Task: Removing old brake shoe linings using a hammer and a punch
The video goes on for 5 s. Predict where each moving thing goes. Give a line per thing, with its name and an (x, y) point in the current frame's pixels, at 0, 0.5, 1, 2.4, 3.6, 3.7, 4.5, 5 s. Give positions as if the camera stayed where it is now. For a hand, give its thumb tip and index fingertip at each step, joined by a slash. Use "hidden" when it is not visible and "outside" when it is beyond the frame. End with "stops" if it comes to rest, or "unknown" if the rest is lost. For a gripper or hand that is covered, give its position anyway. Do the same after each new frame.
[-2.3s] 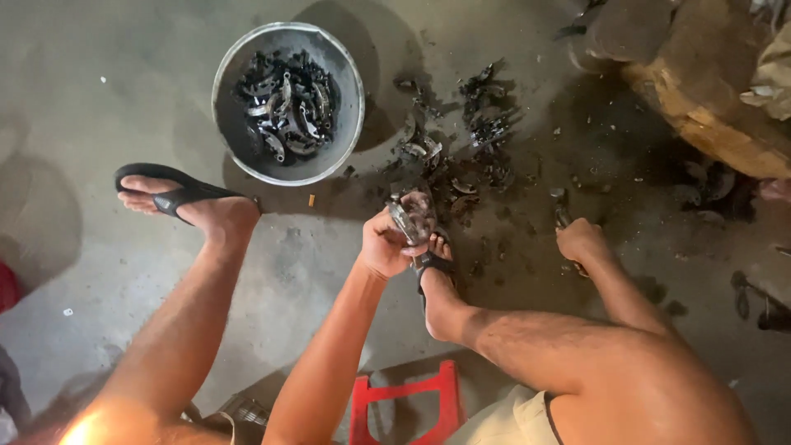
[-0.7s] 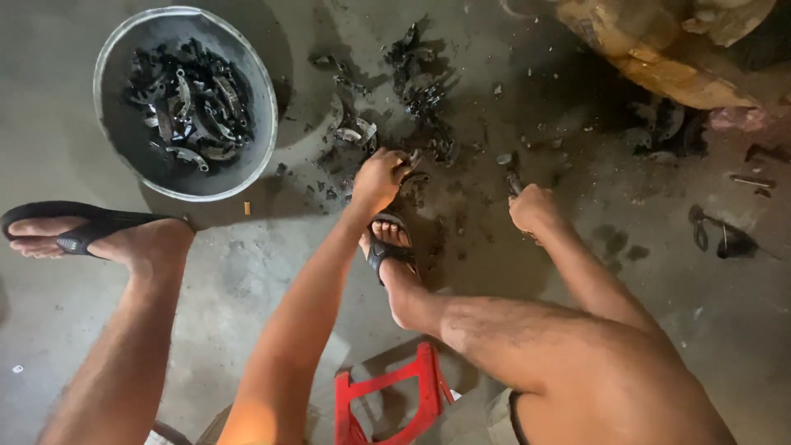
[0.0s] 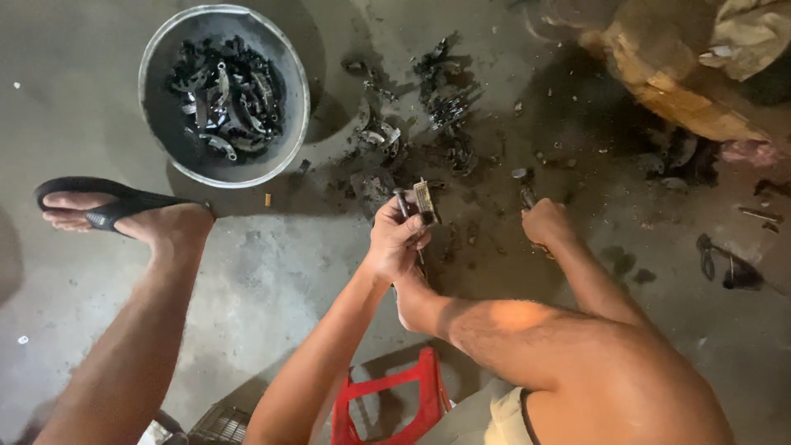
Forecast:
metal punch: (405, 213) (383, 197) hidden (392, 212) hidden hidden hidden hidden
gray curved brake shoe: hidden hidden hidden (419, 181) (391, 147) (392, 139) hidden hidden
left hand: (425, 215)/(420, 204) (410, 195)/(405, 195) (407, 193)/(394, 171) (426, 210)/(416, 199) (402, 154)/(383, 144) (398, 152)/(376, 134) (435, 197)/(429, 195) (411, 178)/(401, 181)

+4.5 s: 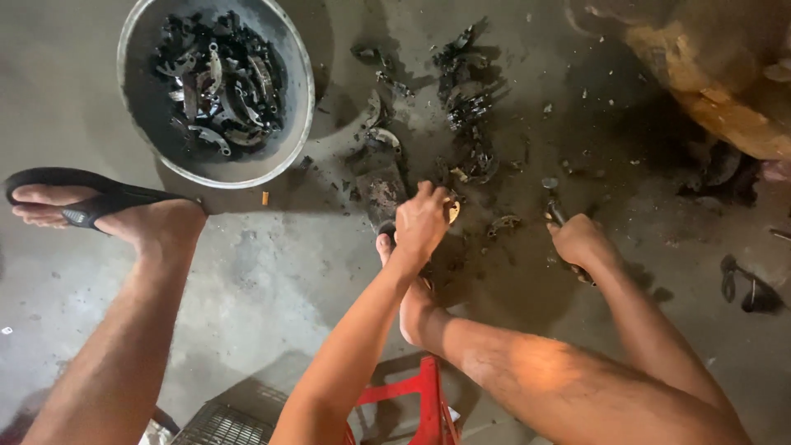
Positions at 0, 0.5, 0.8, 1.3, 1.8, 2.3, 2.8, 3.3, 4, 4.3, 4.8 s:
steel hammer: (557, 215) (557, 216) (558, 216) (557, 216) (557, 215) (557, 217) (554, 218) (552, 217) (554, 226) (526, 226) (399, 224)
metal punch: hidden hidden hidden hidden hidden hidden (390, 184) (367, 203) (335, 221) (348, 228) (346, 230)
brake shoe with dark lining: hidden hidden hidden hidden (431, 143) (410, 119) (431, 168) (415, 190) (369, 213) (372, 216) (370, 220)
left hand: (447, 205)/(441, 203) (422, 184)/(411, 186) (434, 153)/(422, 146) (453, 142)/(439, 134) (436, 148)/(419, 139) (424, 132)/(410, 135) (422, 176)/(415, 164) (401, 197)/(395, 185) (355, 207)/(352, 203) (363, 221)/(360, 218) (366, 225)/(364, 225)
right hand: (551, 224)/(566, 247) (550, 223)/(566, 246) (545, 230)/(561, 246) (551, 230)/(560, 247) (547, 231)/(560, 247) (549, 230)/(560, 246) (547, 229)/(562, 246) (547, 224)/(563, 245) (546, 238)/(565, 258) (508, 237)/(529, 254) (392, 236)/(407, 228)

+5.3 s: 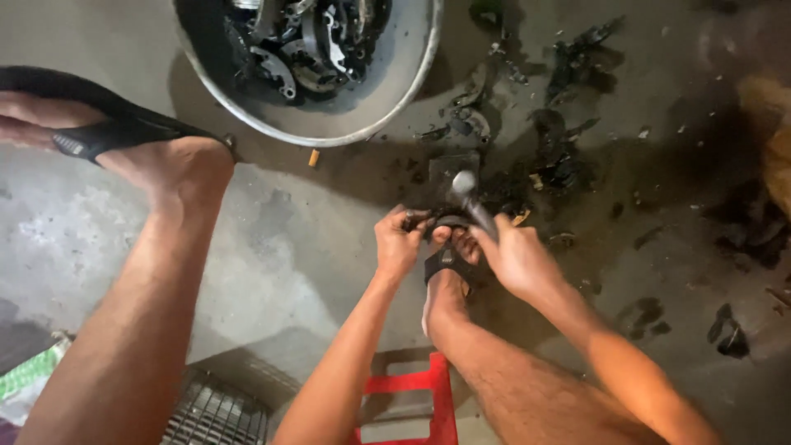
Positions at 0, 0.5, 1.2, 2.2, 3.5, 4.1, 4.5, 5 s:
steel hammer: (480, 215) (474, 221) (484, 229) (495, 220) (496, 221) (507, 214) (515, 209) (513, 198)
metal punch: (409, 220) (409, 222) (408, 222) (410, 227) (413, 208) (455, 189) stops
left hand: (426, 222)/(427, 215) (426, 222)/(428, 213) (429, 222)/(423, 218) (426, 227)/(424, 224) (418, 222)/(416, 217) (458, 196)/(463, 187) (457, 196)/(463, 188) (453, 200)/(463, 194)
right hand: (478, 237)/(495, 238) (468, 237)/(482, 233) (483, 242)/(491, 256) (492, 230)/(499, 250) (494, 236)/(504, 255) (498, 226)/(512, 247) (510, 220)/(524, 247) (502, 224)/(517, 215)

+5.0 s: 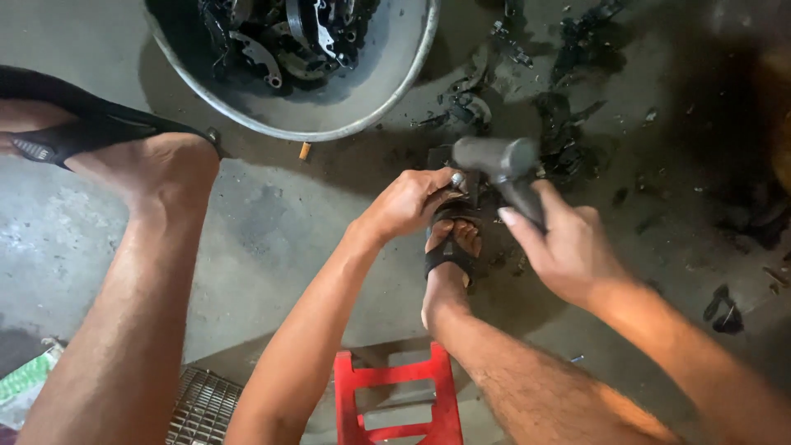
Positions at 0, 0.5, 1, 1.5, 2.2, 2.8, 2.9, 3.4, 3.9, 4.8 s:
steel hammer: (519, 192) (493, 203) (514, 185) (498, 195) (497, 197) (494, 196) (496, 194) (488, 195) (511, 187) (509, 178)
left hand: (454, 193)/(464, 185) (444, 193)/(449, 192) (446, 196)/(446, 197) (446, 199)/(440, 202) (449, 201)/(449, 196) (443, 199)/(438, 201) (441, 199)/(437, 202) (443, 198)/(441, 201) (451, 190)/(456, 187) (455, 189)/(455, 186)
right hand: (508, 219)/(523, 209) (496, 229)/(509, 216) (506, 215)/(525, 217) (498, 219)/(513, 223) (496, 223)/(513, 228) (496, 221)/(511, 221) (496, 221)/(512, 220) (498, 222)/(511, 214) (506, 218)/(519, 219) (509, 204)/(526, 216)

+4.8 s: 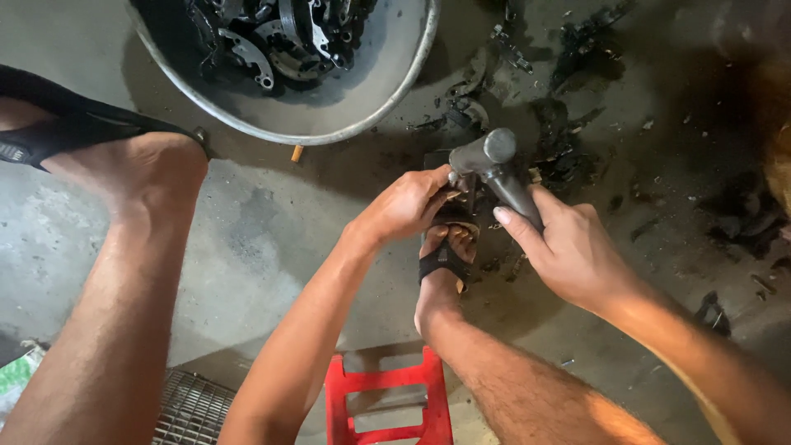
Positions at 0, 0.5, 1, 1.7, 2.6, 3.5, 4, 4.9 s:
steel hammer: (508, 187) (504, 182) (551, 153) (535, 174) (545, 162) (551, 175) (540, 179) (548, 171)
metal punch: (454, 180) (460, 178) (467, 176) (468, 176) (476, 173) (488, 170) (483, 171) (472, 172)
left hand: (452, 195)/(452, 192) (460, 189)/(453, 191) (461, 186)/(461, 191) (463, 194)/(462, 189) (480, 189)/(473, 187) (476, 187)/(484, 181) (475, 187)/(475, 185) (468, 189)/(471, 184)
right hand: (508, 213)/(524, 225) (510, 201)/(528, 218) (543, 186)/(552, 213) (530, 195)/(550, 230) (540, 190)/(557, 226) (546, 195)/(562, 230) (540, 203)/(557, 231) (544, 195)/(559, 227)

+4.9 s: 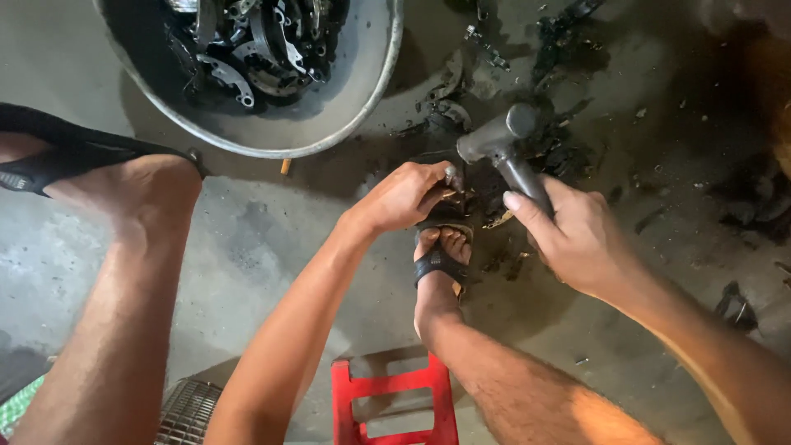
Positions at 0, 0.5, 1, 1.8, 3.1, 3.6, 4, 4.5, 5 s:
steel hammer: (518, 171) (523, 151) (484, 182) (486, 165) (536, 178) (529, 175) (518, 173) (507, 183) (511, 191)
metal punch: (451, 176) (436, 177) (436, 181) (420, 184) (468, 178) (463, 176) (458, 175) (457, 178) (462, 182)
left hand: (448, 192)/(451, 187) (442, 191)/(435, 190) (438, 198)/(427, 201) (425, 198)/(418, 201) (464, 192)/(461, 191) (461, 191)/(460, 188) (459, 192)/(456, 190) (460, 190)/(447, 193) (466, 201)/(452, 200)
right hand: (515, 194)/(535, 226) (519, 186)/(538, 210) (487, 203)/(508, 220) (487, 194)/(507, 203) (531, 200)/(542, 233) (523, 198)/(542, 230) (513, 198)/(537, 226) (513, 204)/(533, 228) (513, 211)/(536, 238)

